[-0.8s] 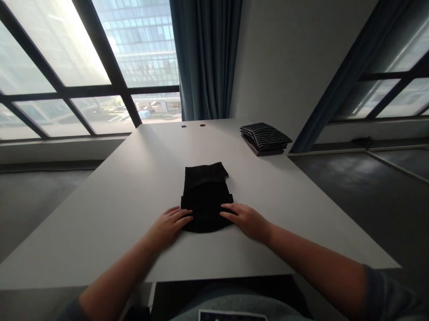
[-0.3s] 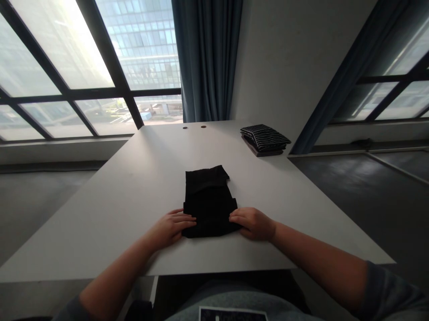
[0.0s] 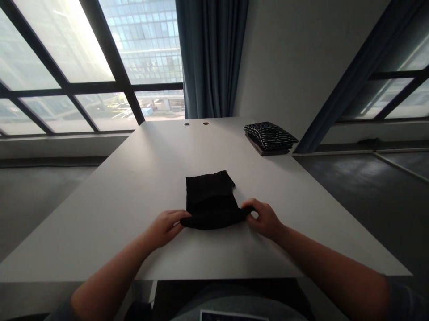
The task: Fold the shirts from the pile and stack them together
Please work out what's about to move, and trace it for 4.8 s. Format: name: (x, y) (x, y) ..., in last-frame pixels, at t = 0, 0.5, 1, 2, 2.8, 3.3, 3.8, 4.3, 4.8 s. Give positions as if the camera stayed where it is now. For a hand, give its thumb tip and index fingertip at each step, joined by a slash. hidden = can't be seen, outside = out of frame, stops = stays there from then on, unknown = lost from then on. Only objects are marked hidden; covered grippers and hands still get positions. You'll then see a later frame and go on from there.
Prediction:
black shirt: (212, 202) (209, 190) (209, 190) (208, 191) (207, 193) (205, 192) (230, 161) (268, 110) (267, 127)
left hand: (183, 222)/(192, 221) (184, 179)/(183, 182) (205, 187)/(201, 176) (191, 180)/(190, 176) (190, 180)/(187, 175) (187, 179)/(186, 176) stops
right hand: (247, 214)/(240, 208) (224, 174)/(225, 173) (211, 181)/(210, 173) (219, 174)/(219, 169) (219, 180)/(216, 172) (217, 184)/(216, 165) (235, 150)/(229, 146) (281, 113)/(286, 106) (277, 134)/(283, 128)

